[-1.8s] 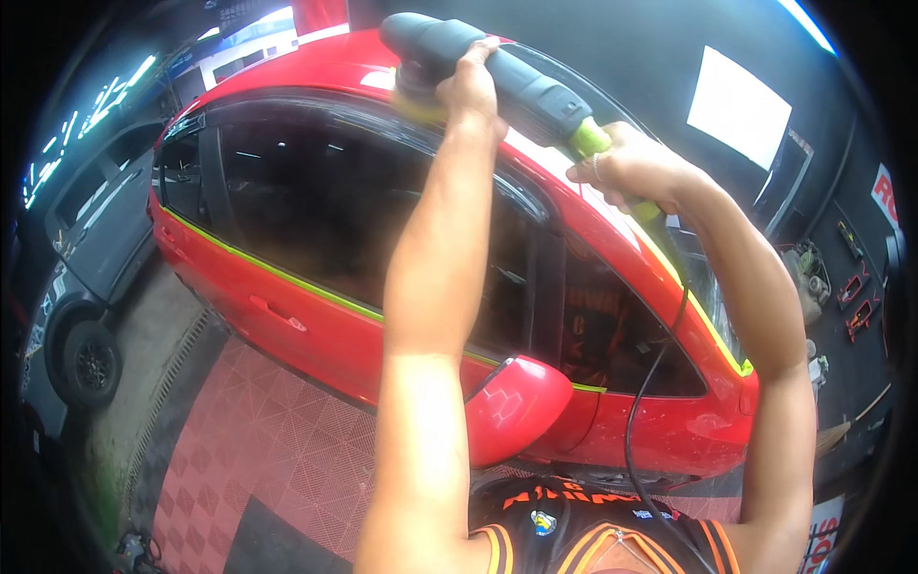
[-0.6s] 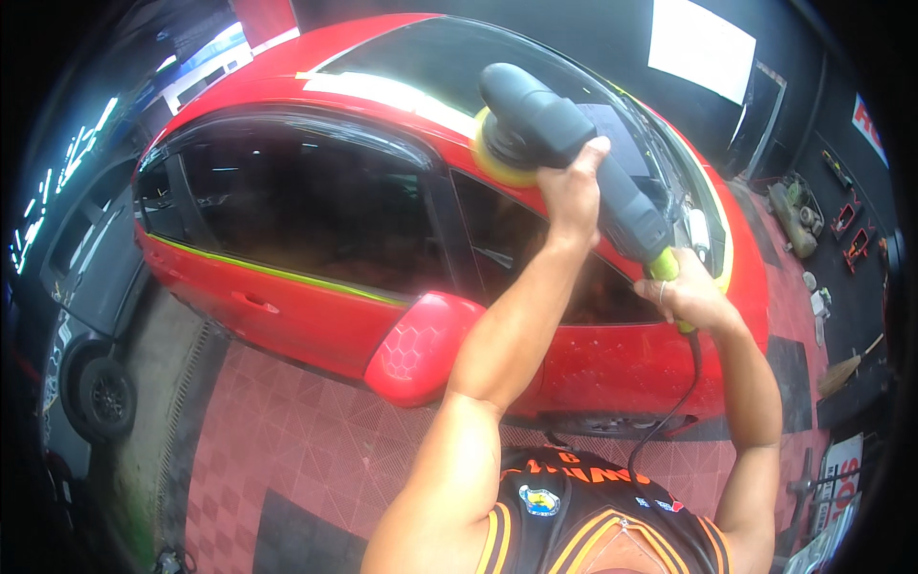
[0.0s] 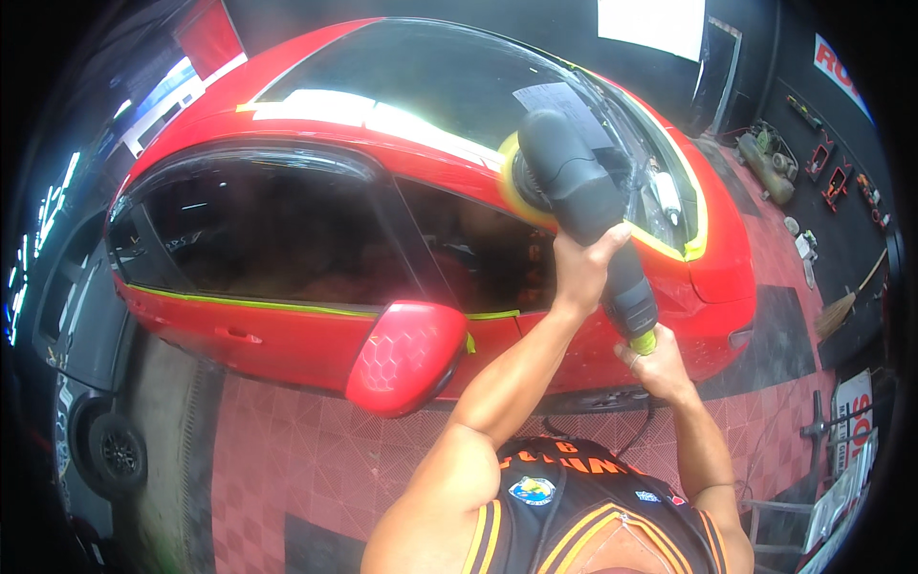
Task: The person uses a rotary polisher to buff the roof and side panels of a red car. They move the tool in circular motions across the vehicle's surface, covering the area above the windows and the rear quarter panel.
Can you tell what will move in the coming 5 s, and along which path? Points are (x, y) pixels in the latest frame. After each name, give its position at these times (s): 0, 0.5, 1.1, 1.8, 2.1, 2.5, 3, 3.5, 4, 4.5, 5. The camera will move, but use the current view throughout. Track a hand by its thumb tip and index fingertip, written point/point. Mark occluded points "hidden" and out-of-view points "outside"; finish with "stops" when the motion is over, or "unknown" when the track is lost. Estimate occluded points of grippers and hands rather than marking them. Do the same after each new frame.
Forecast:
gray and green rotary polisher: (588, 212) (495, 174) (543, 232) (635, 290) (634, 268) (554, 188) (393, 85) (290, 79) (257, 76) (305, 67) (255, 86)
left hand: (622, 226)/(610, 214) (524, 194)/(521, 183) (574, 263)/(569, 240) (661, 325)/(655, 303) (662, 307)/(652, 277) (590, 196)/(579, 190) (403, 62)/(413, 67) (293, 49)/(307, 52) (260, 52)/(272, 55) (310, 41)/(325, 46) (251, 55)/(271, 53)
right hand: (617, 350)/(622, 334) (541, 309)/(544, 292) (557, 354)/(563, 330) (617, 388)/(624, 376) (617, 374)/(622, 363) (592, 325)/(595, 308) (460, 201)/(483, 190) (338, 149)/(358, 141) (298, 137)/(316, 129) (353, 144)/(371, 134) (291, 143)/(313, 135)

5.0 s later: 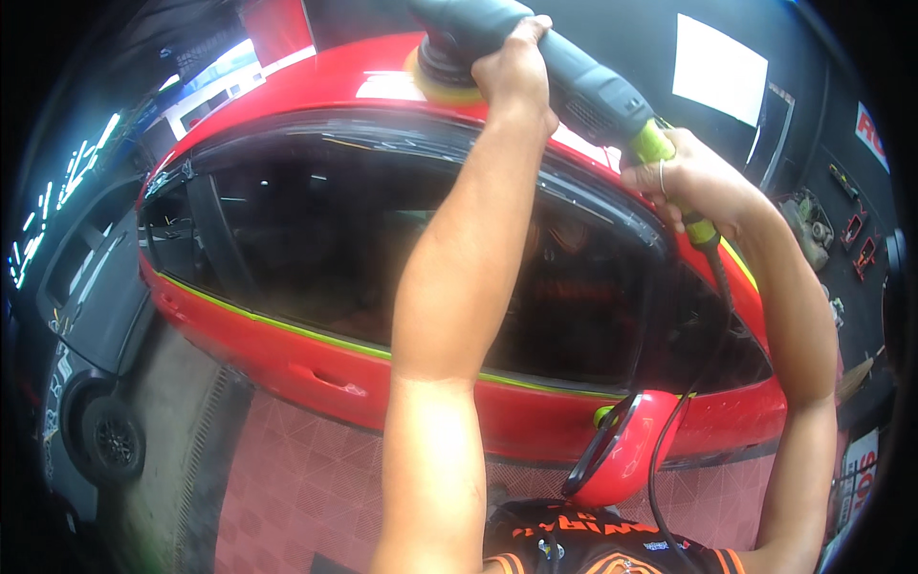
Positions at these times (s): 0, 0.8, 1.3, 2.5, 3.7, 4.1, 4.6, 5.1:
gray and green rotary polisher: (545, 65) (423, 41) (559, 61) (417, 36) (367, 35) (306, 45) (279, 55) (396, 29)
left hand: (544, 18)/(531, 30) (420, 1)/(428, 16) (570, 25)/(563, 39) outside/(425, 15) (366, 3)/(383, 18) (306, 15)/(329, 21) (280, 26)/(299, 29) outside/(406, 3)
right hand: (619, 180)/(645, 183) (508, 133)/(541, 136) (644, 203)/(663, 196) (494, 115)/(532, 115) (407, 101)/(456, 84) (341, 99)/(377, 93) (325, 94)/(361, 80) (477, 91)/(512, 85)

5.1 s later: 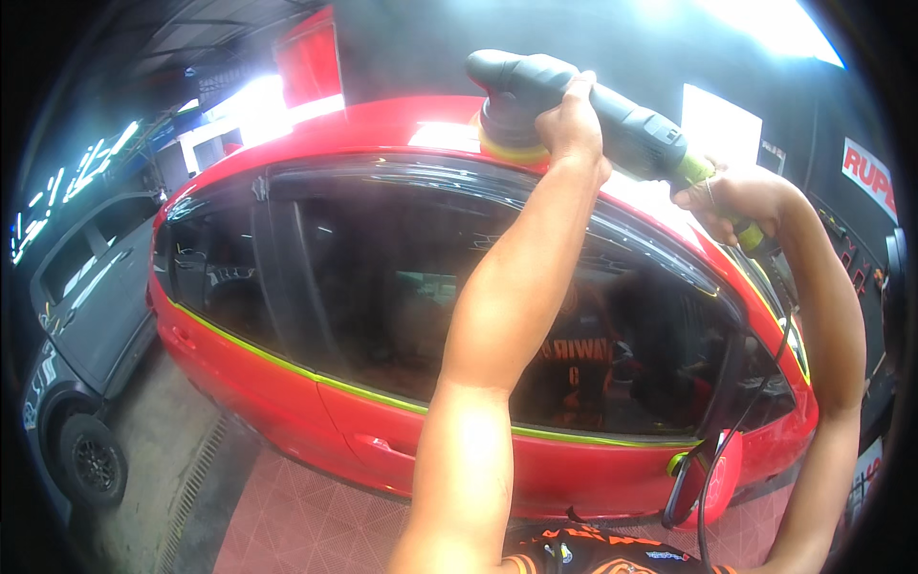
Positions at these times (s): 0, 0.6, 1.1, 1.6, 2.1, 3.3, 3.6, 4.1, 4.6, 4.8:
gray and green rotary polisher: (591, 112) (482, 87) (362, 90) (430, 81) (417, 72) (439, 86) (395, 92) (508, 92) (660, 138) (642, 130)
left hand: (585, 72)/(575, 82) (475, 51)/(475, 64) (362, 55)/(373, 62) (422, 44)/(429, 56) (386, 47)/(396, 60) (427, 50)/(443, 63) (389, 57)/(397, 67) (506, 54)/(503, 66) (661, 102)/(648, 110) (640, 95)/(627, 103)
right hand: (676, 201)/(690, 198) (562, 144)/(588, 147) (428, 106)/(460, 105) (504, 100)/(496, 60) (482, 108)/(458, 57) (540, 130)/(511, 65) (491, 129)/(467, 73) (624, 158)/(594, 87) (756, 241)/(736, 154) (739, 231)/(718, 147)

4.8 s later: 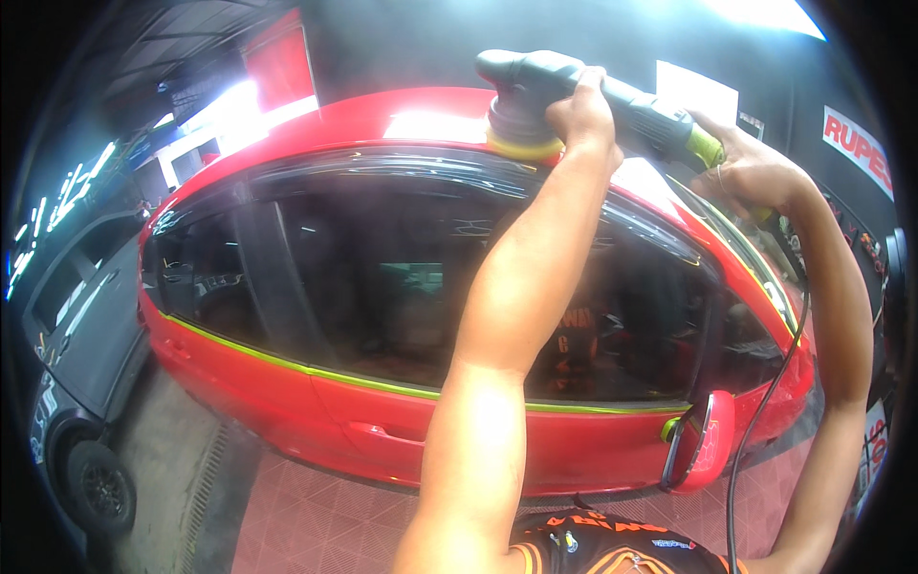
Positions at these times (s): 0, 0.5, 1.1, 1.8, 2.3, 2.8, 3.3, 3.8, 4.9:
gray and green rotary polisher: (600, 102) (430, 72) (444, 76) (670, 134) (692, 156) (559, 101) (634, 136) (737, 215) (742, 244)
left hand: (595, 69)/(585, 78) (421, 40)/(421, 56) (436, 42)/(435, 58) (668, 97)/(655, 102) (693, 125)/(680, 126) (546, 63)/(536, 68) (631, 96)/(613, 97) (748, 190)/(738, 187) (760, 244)/(747, 229)
right hand: (702, 189)/(677, 112) (522, 110)/(502, 65) (547, 117)/(519, 65) (755, 226)/(735, 151) (753, 254)/(743, 184) (651, 185)/(633, 122) (709, 234)/(692, 162) (772, 311)/(777, 246) (746, 351)/(776, 293)

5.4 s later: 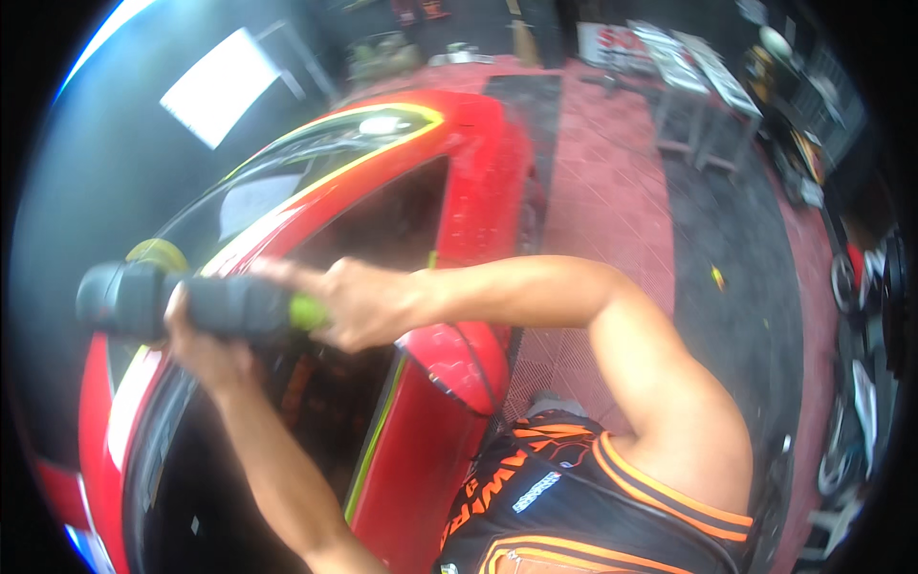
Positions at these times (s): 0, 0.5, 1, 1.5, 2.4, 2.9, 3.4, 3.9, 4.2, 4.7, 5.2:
gray and green rotary polisher: (194, 303) (217, 282) (247, 237) (268, 232) (215, 295) (250, 250) (237, 267) (193, 305) (169, 330) (139, 363) (123, 398)
left hand: (173, 297)/(188, 280) (197, 270)/(210, 256) (255, 219)/(240, 219) (286, 221)/(260, 220) (226, 289)/(213, 277) (271, 240)/(253, 237) (253, 257)/(234, 253) (204, 300)/(189, 292) (178, 327)/(164, 319) (139, 366)/(132, 363) (120, 404)/(116, 400)
right hand: (316, 335)/(259, 257) (337, 317)/(286, 239) (376, 281)/(331, 203) (397, 282)/(361, 209) (345, 305)/(293, 245) (383, 269)/(341, 211) (368, 281)/(323, 225) (328, 303)/(273, 253) (302, 317)/(239, 273) (270, 333)/(199, 295) (242, 361)/(170, 330)

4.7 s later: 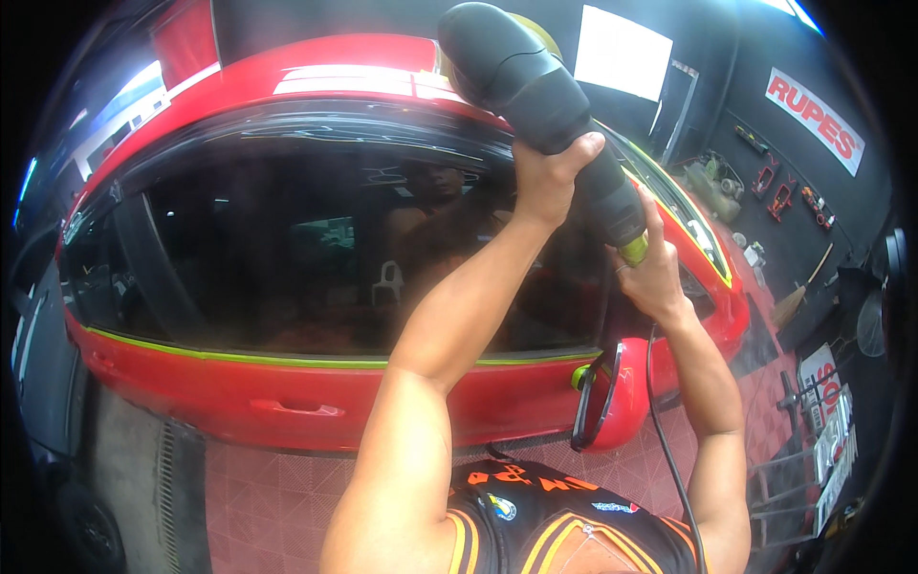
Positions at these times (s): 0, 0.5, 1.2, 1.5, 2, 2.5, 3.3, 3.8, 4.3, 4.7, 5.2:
gray and green rotary polisher: (558, 122) (515, 103) (452, 80) (420, 69) (378, 59) (324, 60) (243, 71) (217, 50) (540, 4) (759, 186) (750, 246)
left hand: (595, 137)/(583, 123) (552, 112)/(541, 103) (482, 87)/(468, 75) (450, 77)/(438, 66) (395, 61)/(393, 55) (337, 59)/(331, 53) (256, 60)/(249, 58) (225, 33)/(224, 31) outside (813, 241)/(792, 199) (776, 265)/(758, 239)
right hand: (613, 248)/(643, 183) (586, 230)/(614, 160) (541, 208)/(560, 129) (520, 194)/(534, 114) (489, 179)/(495, 95) (453, 164)/(449, 78) (370, 134)/(335, 57) (344, 121)/(333, 26) (587, 267)/(607, 202) (692, 377)/(711, 351) (714, 388)/(724, 352)

